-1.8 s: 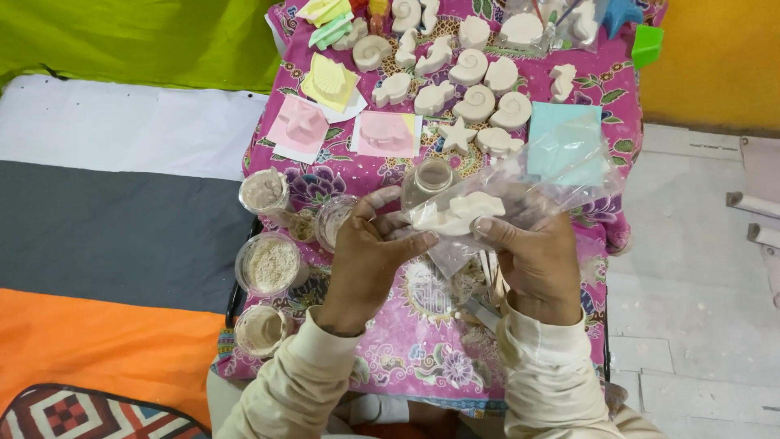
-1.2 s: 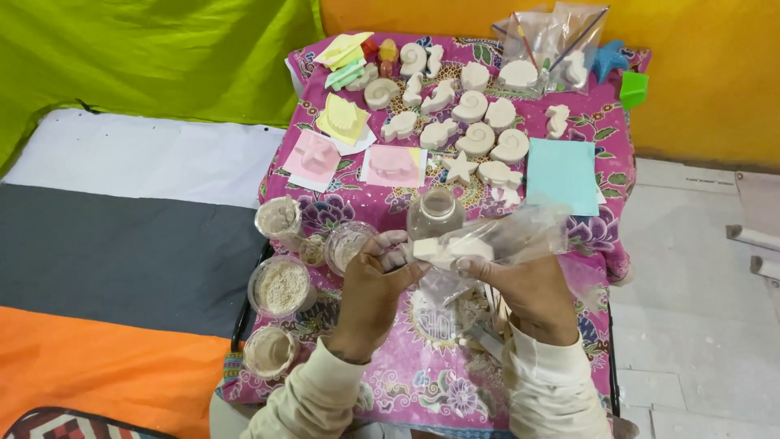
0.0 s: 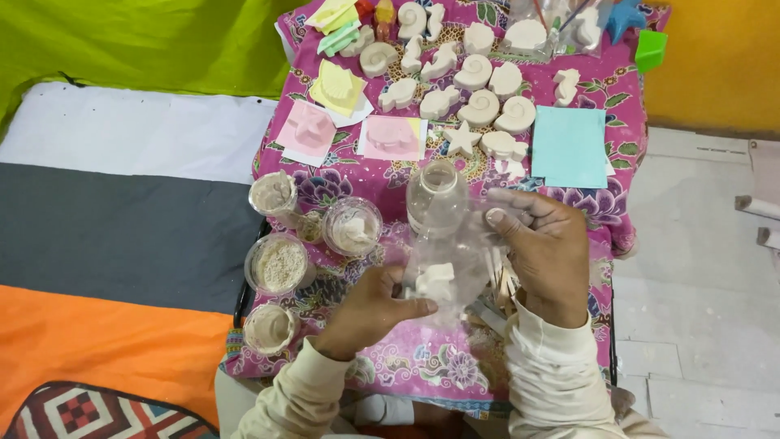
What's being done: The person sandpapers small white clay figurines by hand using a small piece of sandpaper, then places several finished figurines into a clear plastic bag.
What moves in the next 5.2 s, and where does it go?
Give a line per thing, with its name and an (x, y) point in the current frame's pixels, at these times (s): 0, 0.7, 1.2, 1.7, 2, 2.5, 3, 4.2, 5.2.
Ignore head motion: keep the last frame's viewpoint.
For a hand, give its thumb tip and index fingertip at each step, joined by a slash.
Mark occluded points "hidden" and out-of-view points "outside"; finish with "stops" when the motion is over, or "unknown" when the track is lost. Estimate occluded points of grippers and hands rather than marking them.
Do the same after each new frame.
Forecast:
clear plastic bag: (448, 254) (447, 239) (450, 235) (447, 244) (458, 242) (448, 234) (442, 248) (448, 247) (444, 235)
white clay figurine: (434, 279) (406, 253) (402, 258) (399, 268) (410, 265) (396, 257) (386, 266) (390, 265) (392, 262)
blue paintbrush: hidden hidden (548, 233) (548, 233) (569, 221) (612, 197) (651, 202) (656, 203) (493, 245)
left hand: (436, 312)/(425, 302) (410, 275)/(392, 248) (402, 279)/(385, 249) (396, 285)/(388, 256) (405, 282)/(398, 254) (387, 278)/(382, 252) (375, 282)/(371, 282) (380, 282)/(378, 284) (382, 283)/(384, 273)
right hand: (491, 213)/(494, 191) (516, 220)/(535, 174) (598, 217)/(607, 194) (550, 231)/(558, 203) (545, 234)/(535, 214) (648, 186)/(666, 182) (738, 182)/(738, 183) (755, 208)/outside (543, 202)/(551, 189)

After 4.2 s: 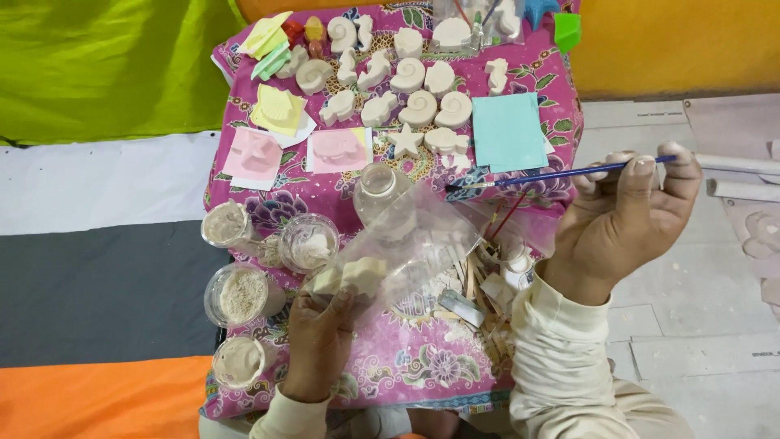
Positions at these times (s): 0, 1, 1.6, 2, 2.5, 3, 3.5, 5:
clear plastic bag: (405, 246) (397, 236) (397, 249) (385, 232) (413, 259) (391, 261) (393, 255) (398, 260)
white clay figurine: (351, 274) (351, 270) (361, 270) (358, 272) (425, 285) hidden hidden (410, 279)
blue paintbrush: (563, 174) (429, 239) (407, 267) (400, 245) (417, 267) hidden hidden (395, 262)
left hand: (343, 292)/(343, 295) (343, 293)/(345, 283) (360, 290)/(346, 265) (355, 287)/(345, 261) (410, 317)/(389, 279) (411, 265)/(382, 237) (377, 261)/(348, 230) (432, 304)/(378, 236)
right hand: (653, 164)/(677, 151) (476, 189)/(482, 176) (447, 207)/(449, 213) (455, 226)/(464, 151) (441, 242)/(448, 226) (402, 260)/(409, 228) (418, 249)/(424, 246) (413, 257)/(418, 248)

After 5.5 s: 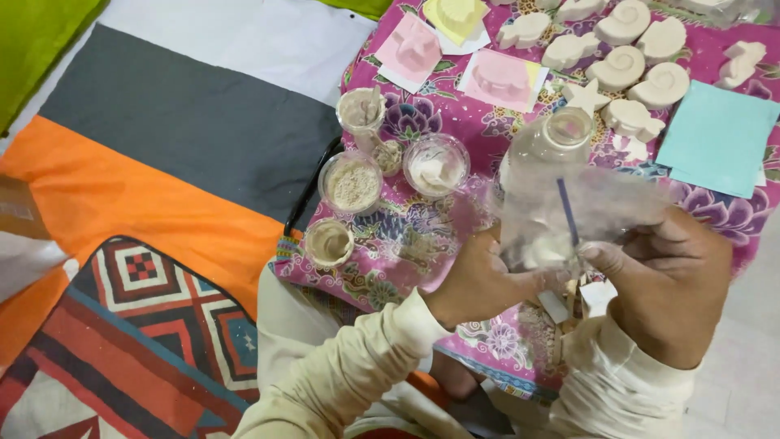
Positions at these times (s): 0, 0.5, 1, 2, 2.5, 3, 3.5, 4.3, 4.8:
clear plastic bag: (567, 222) (525, 203) (470, 179) (538, 228) (513, 228) (514, 226) (486, 239) (448, 258) (449, 254)
white clay figurine: (548, 251) (511, 244) (496, 225) (510, 250) (510, 257) (501, 254) (490, 264) (466, 273) (467, 273)
blue paintbrush: (570, 226) (536, 211) (488, 179) (541, 234) (513, 235) (515, 233) (493, 251) (454, 259) (455, 256)
left hand: (555, 278)/(554, 243) (523, 276)/(515, 229) (522, 255)/(506, 204) (538, 273)/(525, 225) (542, 286)/(539, 237) (533, 288)/(520, 245) (495, 294)/(478, 267) (479, 287)/(450, 304) (476, 301)/(466, 269)
right hand: (585, 259)/(603, 210) (572, 217)/(579, 223) (536, 255)/(538, 242) (575, 251)/(596, 260) (548, 247)/(558, 233) (568, 242)/(577, 245) (605, 247)/(620, 240) (642, 346)/(637, 351) (619, 351)/(609, 363)

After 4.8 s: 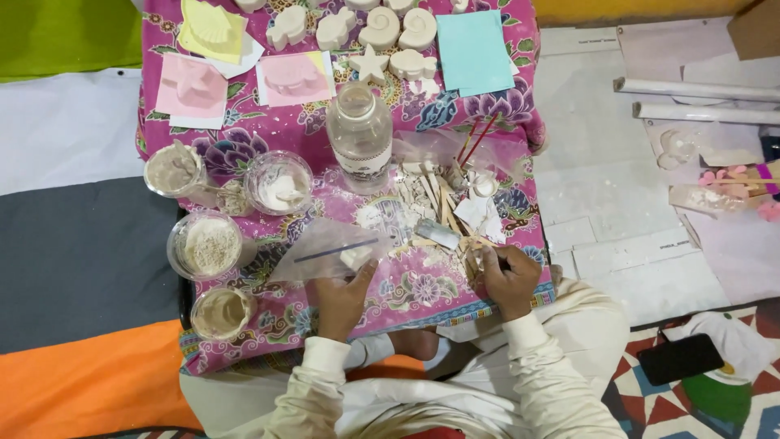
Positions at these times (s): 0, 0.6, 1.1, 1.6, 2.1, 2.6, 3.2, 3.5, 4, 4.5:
clear plastic bag: (331, 251) (335, 246) (349, 240) stops
blue paintbrush: (338, 250) (343, 248) (356, 241) stops
left hand: (375, 276)/(354, 255) (376, 266)/(366, 295) (383, 274)/(364, 259) (385, 270)/(361, 254) (387, 272)/(363, 253) stops
right hand: (488, 245)/(488, 258) (493, 244)/(493, 255) (490, 209)/(476, 177) (486, 208)/(466, 176) (485, 199)/(472, 181) (484, 202)/(471, 185) (486, 195)/(471, 181) (487, 201)/(470, 190) (484, 188)/(473, 177) (473, 175)/(464, 169)

